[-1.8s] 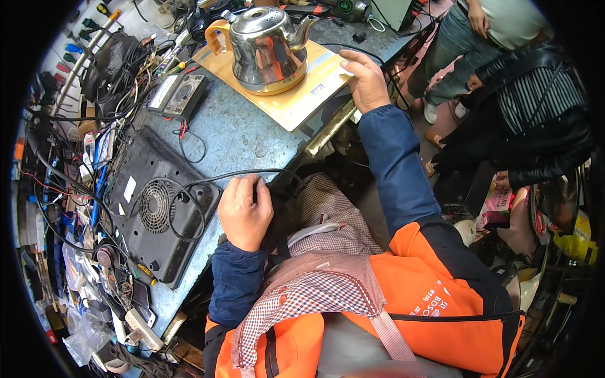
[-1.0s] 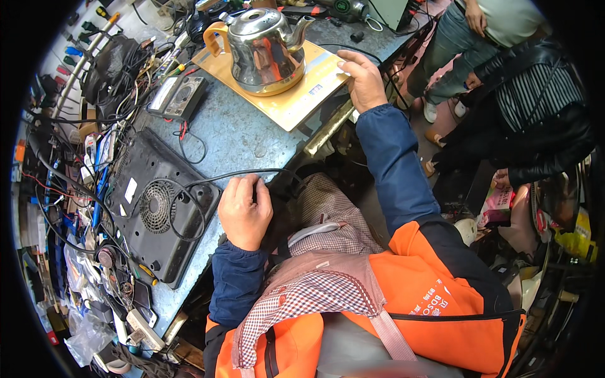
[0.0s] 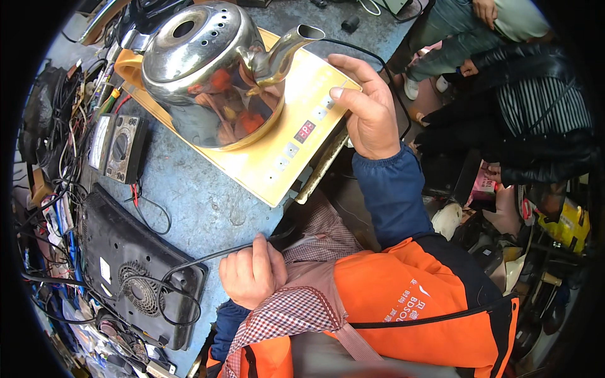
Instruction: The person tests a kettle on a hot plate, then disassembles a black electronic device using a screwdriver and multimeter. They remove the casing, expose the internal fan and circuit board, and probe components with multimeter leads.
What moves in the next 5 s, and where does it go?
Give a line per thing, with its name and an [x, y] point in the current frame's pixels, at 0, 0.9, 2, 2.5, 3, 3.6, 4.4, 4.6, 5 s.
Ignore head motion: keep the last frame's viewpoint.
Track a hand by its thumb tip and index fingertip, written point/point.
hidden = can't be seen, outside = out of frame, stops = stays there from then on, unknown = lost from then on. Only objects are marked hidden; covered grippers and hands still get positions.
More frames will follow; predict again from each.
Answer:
left hand: [264, 245]/[258, 233] [265, 245]/[258, 235] [266, 245]/[257, 233] [266, 245]/[257, 234] [266, 245]/[257, 234] [267, 245]/[257, 234] [265, 243]/[258, 233] [263, 241]/[258, 234] [258, 104]/[133, 86]
right hand: [336, 88]/[329, 60] [340, 84]/[332, 59] [330, 94]/[331, 58] [338, 85]/[333, 56] [337, 84]/[331, 58] [330, 92]/[329, 59] [342, 80]/[332, 58] [342, 70]/[330, 55] [334, 58]/[324, 50]

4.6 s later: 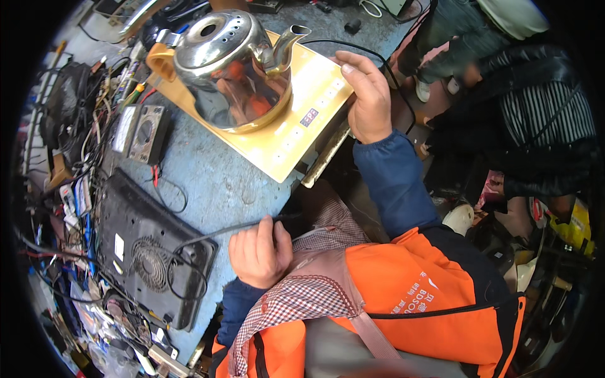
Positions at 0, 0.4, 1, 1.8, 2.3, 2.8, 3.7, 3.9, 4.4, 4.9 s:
steel kettle with yellow handle: [233, 71] [233, 71] [232, 59] [213, 65] [222, 62] [233, 61] [214, 63] [184, 71] [239, 57] [233, 58]
left hand: [273, 223]/[268, 215] [269, 93]/[165, 76] [271, 90]/[205, 53] [248, 81]/[185, 60] [270, 79]/[190, 62] [275, 88]/[211, 55] [253, 70]/[185, 61] [221, 69]/[161, 71] [280, 82]/[197, 50] [275, 82]/[197, 54]
right hand: [344, 68]/[334, 55] [338, 58]/[329, 51] [346, 55]/[335, 50] stops

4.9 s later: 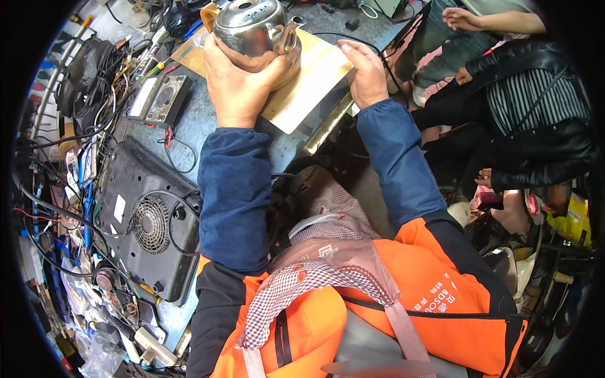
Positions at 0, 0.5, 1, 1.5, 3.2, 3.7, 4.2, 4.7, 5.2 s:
left hand: [288, 56]/[226, 31] [292, 54]/[222, 33] [287, 58]/[221, 31] [288, 57]/[224, 31] [291, 58]/[225, 31] [291, 57]/[226, 31] [289, 58]/[224, 31] [291, 58]/[223, 31] [171, 53]/[176, 51]
right hand: [345, 46]/[337, 42] [345, 45]/[338, 41] [358, 65]/[358, 56] [314, 221]/[310, 213] [308, 215]/[307, 210] stops

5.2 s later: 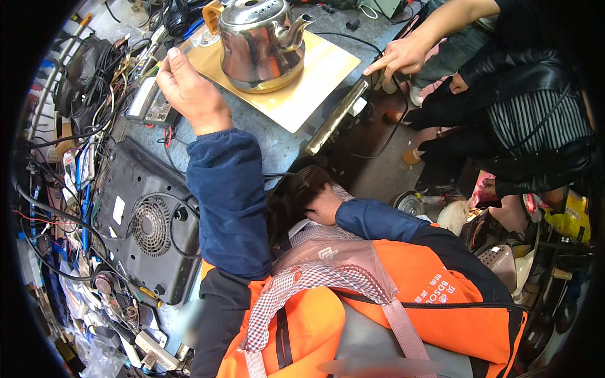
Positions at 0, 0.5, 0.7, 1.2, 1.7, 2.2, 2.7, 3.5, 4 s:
left hand: [173, 50]/[177, 49] [185, 53]/[190, 51] [188, 52]/[193, 51] [193, 52]/[200, 51] [193, 49]/[197, 47] [347, 115]/[352, 52] [345, 88]/[341, 49] [158, 64]/[170, 63] [162, 60]/[174, 61]

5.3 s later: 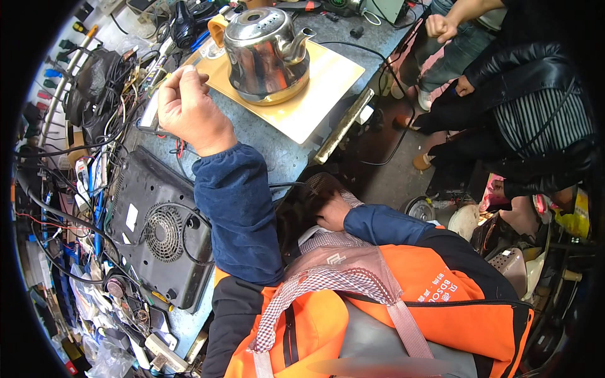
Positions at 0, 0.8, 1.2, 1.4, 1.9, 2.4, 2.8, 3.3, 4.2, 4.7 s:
left hand: [187, 69]/[191, 68] [297, 73]/[226, 35] [299, 68]/[223, 43] [299, 68]/[223, 43] [235, 70]/[197, 43] [224, 68]/[199, 47] [215, 68]/[200, 53] [190, 75]/[185, 67] [191, 74]/[186, 65] [215, 53]/[220, 40]
right hand: [320, 219]/[316, 215] [318, 219]/[316, 214] [319, 220]/[316, 214] [319, 220]/[315, 213] [320, 219]/[317, 214] [319, 219]/[315, 214] [318, 219]/[315, 213] [350, 147]/[348, 131] [348, 128]/[346, 111] [341, 134]/[338, 120]

